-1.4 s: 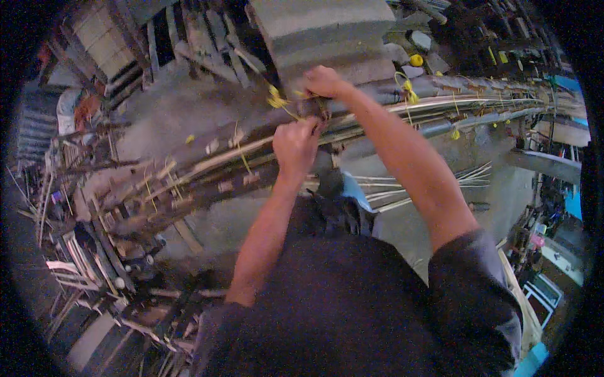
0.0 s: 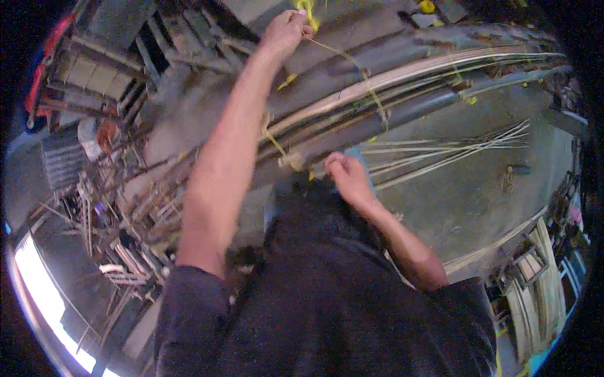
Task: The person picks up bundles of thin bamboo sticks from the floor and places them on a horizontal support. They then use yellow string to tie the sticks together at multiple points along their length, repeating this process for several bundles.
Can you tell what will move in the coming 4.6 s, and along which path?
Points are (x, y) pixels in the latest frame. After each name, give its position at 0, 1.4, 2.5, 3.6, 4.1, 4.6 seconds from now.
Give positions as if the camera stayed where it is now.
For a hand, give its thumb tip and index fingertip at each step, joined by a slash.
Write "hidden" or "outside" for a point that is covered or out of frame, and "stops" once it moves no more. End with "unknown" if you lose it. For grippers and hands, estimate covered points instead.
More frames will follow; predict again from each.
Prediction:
yellow string bundle: (305, 13) hidden (229, 117) (229, 117) hidden hidden
yellow string bundle: hidden (170, 145) (174, 95) hidden hidden hidden
yellow string bundle: hidden (174, 164) (174, 164) (199, 241) (201, 230) (203, 218)
yellow string bundle: hidden hidden hidden (154, 175) (180, 143) hidden
left hand: (303, 18)/(307, 24) (228, 165)/(225, 157) (161, 108)/(165, 93) (160, 202)/(170, 199) (154, 148)/(158, 145) (175, 200)/(173, 196)
right hand: (323, 156)/(321, 163) (172, 126)/(179, 118) (238, 239)/(221, 223) (198, 233)/(204, 230) (199, 248)/(190, 233) (124, 217)/(123, 209)

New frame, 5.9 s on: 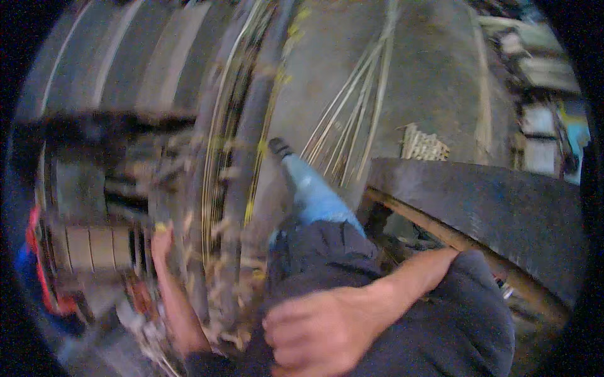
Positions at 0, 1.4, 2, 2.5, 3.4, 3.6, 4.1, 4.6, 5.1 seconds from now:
long thin bamboo stick: hidden (382, 47) (406, 18) outside outside outside outside outside outside
left hand: (168, 220)/(167, 232) (336, 28)/(321, 20) (403, 91)/(395, 93) (248, 45)/(250, 54) unknown
right hand: (290, 341)/(280, 333) (365, 104)/(365, 108) outside (328, 58)/(327, 52) (370, 65)/(372, 67) outside/(378, 3) (414, 37)/(416, 42) outside unknown

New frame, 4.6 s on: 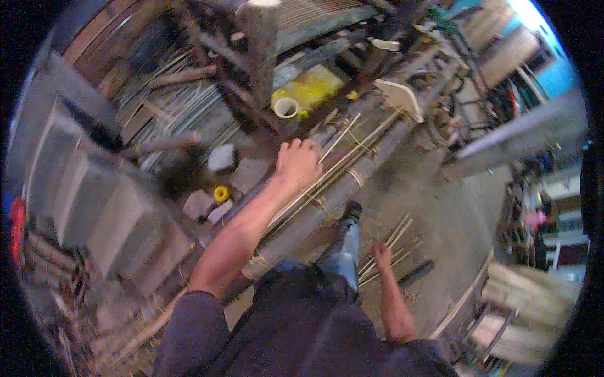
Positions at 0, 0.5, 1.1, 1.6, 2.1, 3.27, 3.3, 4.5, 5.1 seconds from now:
long thin bamboo stick: (283, 209) (207, 267) (226, 248) (252, 234) (249, 227) (270, 244) (270, 240) (295, 221) (294, 215)
yellow string bundle: hidden hidden hidden hidden hidden (314, 116) (315, 120) (415, 140) hidden
left hand: (321, 163)/(320, 152) (423, 127)/(411, 93) (469, 149)/(451, 129) (335, 159)/(329, 175) (325, 164)/(319, 167) (352, 159)/(349, 156) (349, 161)/(346, 157) (384, 128)/(379, 124) (386, 122)/(383, 121)
right hand: (376, 249)/(376, 252) (454, 81)/(436, 78) (467, 69)/(450, 58) (423, 80)/(421, 100) (390, 109)/(379, 112) (297, 98)/(300, 112) (306, 99)/(310, 114) (426, 145)/(421, 146) (355, 91)/(355, 88)

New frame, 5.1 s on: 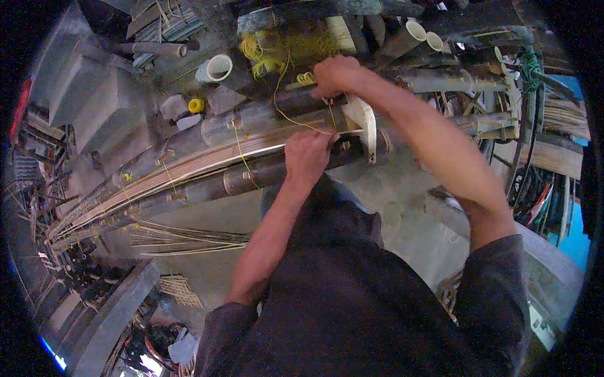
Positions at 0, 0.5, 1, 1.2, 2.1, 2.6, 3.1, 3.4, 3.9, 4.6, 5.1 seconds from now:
long thin bamboo stick: (222, 165) (188, 177) stops
yellow string bundle: (306, 79) (302, 204) (305, 187) (305, 187) (305, 187) (305, 187) (305, 187) hidden hidden hidden hidden
yellow string bundle: hidden hidden hidden hidden (197, 121) (179, 105) (169, 91) (167, 115) (190, 245) (136, 224) (136, 224)
yellow string bundle: hidden hidden hidden hidden hidden hidden hidden hidden (165, 89) (156, 138) (156, 138)
yellow string bundle: hidden hidden hidden hidden hidden hidden hidden hidden hidden (129, 234) (123, 141)
left hand: (331, 139)/(327, 136) (334, 129)/(329, 132) (261, 47)/(266, 57) (187, 98)/(188, 93) (184, 175)/(183, 171) (181, 175)/(179, 174) (197, 168)/(198, 168) (186, 171)/(189, 171) (165, 107)/(171, 119) (130, 189)/(134, 181) (144, 191)/(144, 191)
right hand: (317, 79)/(324, 73) (312, 201)/(317, 199) (301, 274)/(275, 256) (228, 291)/(205, 253) (188, 117)/(201, 112) (176, 100)/(181, 105) (175, 89)/(180, 93) (163, 97)/(162, 105) (188, 234)/(195, 231) (132, 239)/(136, 236) (122, 134)/(128, 141)

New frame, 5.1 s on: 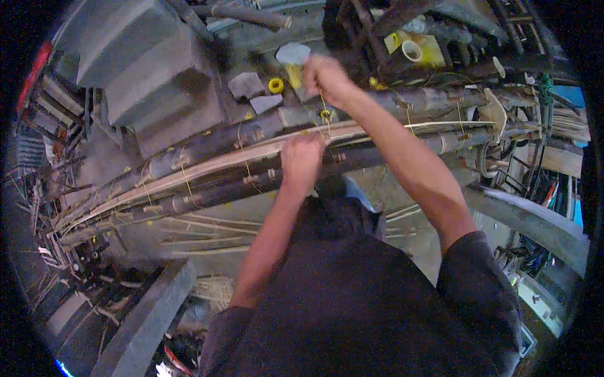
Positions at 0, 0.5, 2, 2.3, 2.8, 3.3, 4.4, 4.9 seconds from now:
yellow string bundle: (294, 75) (298, 219) hidden (355, 46) (343, 133) (329, 210) hidden hidden
yellow string bundle: hidden hidden hidden hidden hidden hidden (250, 192) (216, 43)
left hand: (327, 142)/(318, 143) (314, 69)/(314, 84) (226, 163)/(228, 158) (168, 138)/(160, 127) (286, 161)/(285, 154) (322, 81)/(310, 86) (238, 173)/(238, 161) (250, 159)/(248, 154)
right hand: (303, 65)/(299, 78) (307, 209)/(310, 204) (358, 122)/(361, 119) (340, 5)/(346, 7) (352, 176)/(360, 174) (332, 183)/(330, 197) (260, 201)/(255, 196) (226, 101)/(229, 102)

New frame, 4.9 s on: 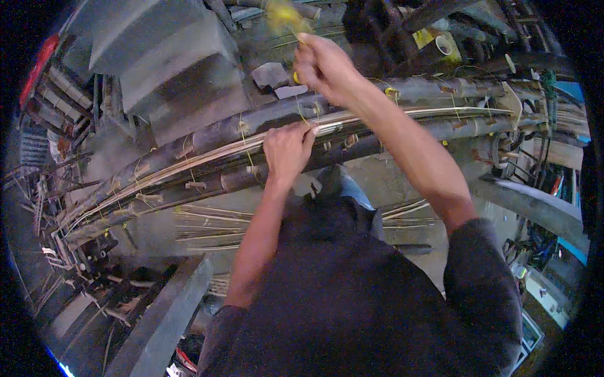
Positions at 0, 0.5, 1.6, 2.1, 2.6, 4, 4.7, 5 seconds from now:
yellow string bundle: (283, 15) (293, 194) hidden hidden hidden hidden hidden hidden
yellow string bundle: hidden hidden hidden (246, 203) (229, 116) (251, 199) stops
yellow string bundle: hidden hidden hidden hidden hidden hidden (174, 114) (173, 135)
left hand: (316, 130)/(311, 127) (303, 65)/(302, 81) (197, 180)/(202, 173) (227, 156)/(226, 141) (251, 154)/(245, 154) (126, 157)/(129, 149) (197, 170)/(195, 170) (178, 162)/(186, 168)
right hand: (292, 72)/(292, 74) (300, 197)/(299, 190) (378, 157)/(377, 149) (254, 209)/(257, 208) (217, 83)/(225, 98) (235, 226)/(236, 217) (177, 124)/(189, 128) (196, 225)/(197, 221)

